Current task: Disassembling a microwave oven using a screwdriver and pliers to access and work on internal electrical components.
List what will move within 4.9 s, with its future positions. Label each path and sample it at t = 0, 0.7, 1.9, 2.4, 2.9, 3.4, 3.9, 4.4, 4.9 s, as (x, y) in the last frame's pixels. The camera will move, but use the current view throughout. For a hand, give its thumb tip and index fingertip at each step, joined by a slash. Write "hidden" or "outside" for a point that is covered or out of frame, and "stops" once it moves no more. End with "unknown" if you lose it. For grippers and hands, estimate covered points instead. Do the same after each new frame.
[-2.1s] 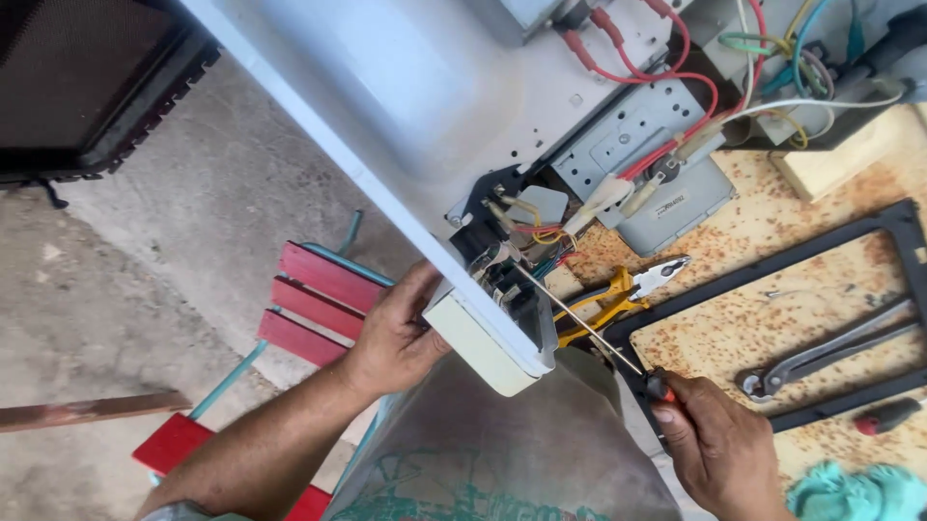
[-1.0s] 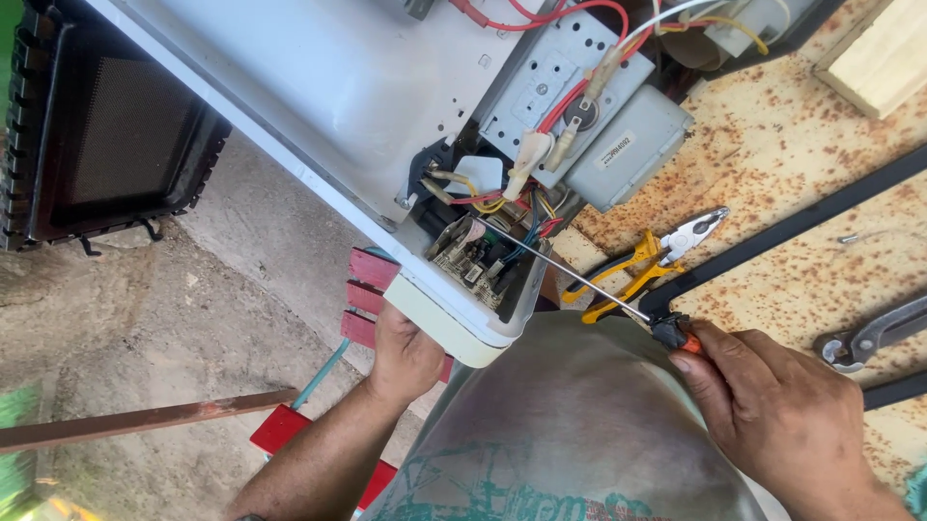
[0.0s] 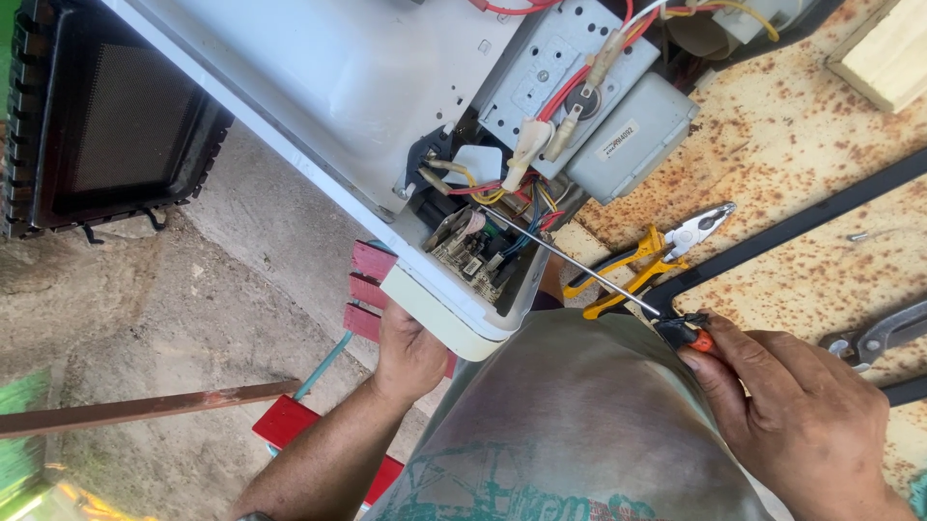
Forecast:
long screwdriver with orange and black handle: (653, 311) (658, 306) (665, 296) (656, 293) (651, 295) (815, 311) (847, 296) (864, 290) (864, 290)
left hand: (462, 308)/(475, 297) (459, 310)/(474, 299) (461, 312)/(465, 297) (467, 314)/(468, 313) (465, 312)/(465, 316) (461, 306)/(475, 306) (450, 302)/(462, 287) (461, 320)/(462, 272) (480, 313)/(452, 226)
right hand: (692, 357)/(716, 316) (707, 337)/(725, 304) (710, 330)/(719, 292) (700, 327)/(711, 287) (697, 329)/(706, 286) (849, 353)/(860, 322) (785, 323)/(803, 300) (525, 278)/(503, 207) (521, 273)/(494, 204)

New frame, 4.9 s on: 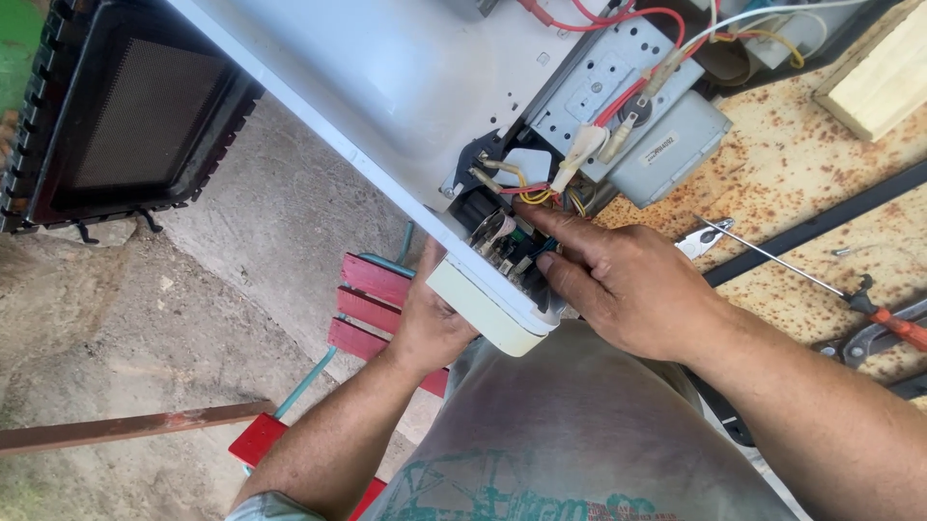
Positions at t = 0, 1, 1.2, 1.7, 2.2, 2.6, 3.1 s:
right hand: (547, 266)/(520, 203) (534, 265)/(519, 210) (537, 266)/(513, 199) (538, 251)/(499, 196) (530, 260)/(503, 198) stops

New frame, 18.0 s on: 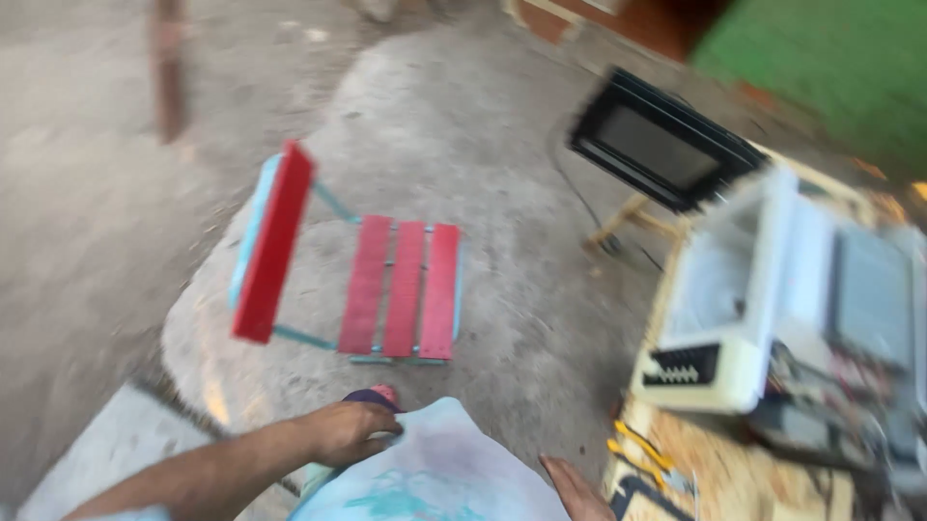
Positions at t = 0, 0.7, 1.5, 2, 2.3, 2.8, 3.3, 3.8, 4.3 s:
turquoise rag: hidden outside outside outside (209, 470) (47, 402) outside outside outside
left hand: (390, 446)/(401, 433) (302, 358)/(324, 351) (342, 434)/(369, 435) outside/(424, 477) (277, 432)/(311, 417) (52, 392)/(59, 397) (7, 327)/(36, 311) outside outside/(1, 23)
right hand: (526, 513)/(540, 453) (464, 483)/(481, 460) outside outside outside (252, 406)/(273, 384) (123, 326)/(132, 289) (35, 239)/(75, 197) (37, 90)/(49, 96)

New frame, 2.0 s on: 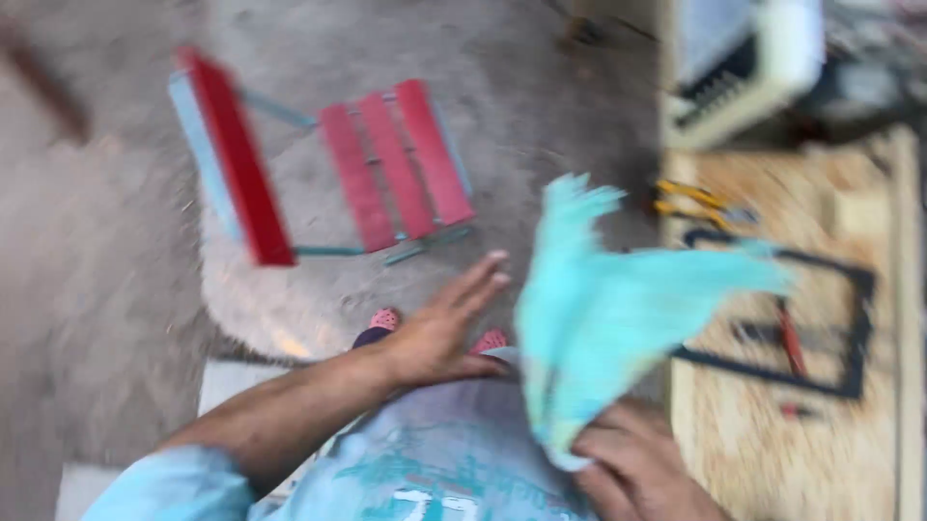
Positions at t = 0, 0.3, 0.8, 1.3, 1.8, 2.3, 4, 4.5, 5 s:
turquoise rag: (608, 311) (297, 356) (136, 388) (2, 300) outside outside outside outside outside
left hand: (501, 374)/(502, 279) (344, 311)/(369, 291) (137, 381)/(146, 385) (44, 335)/(62, 314) outside outside unknown
right hand: (573, 466)/(571, 438) (403, 405)/(389, 370) (310, 309)/(319, 286) (146, 288)/(131, 255) (9, 253)/(16, 200) outside outside unknown

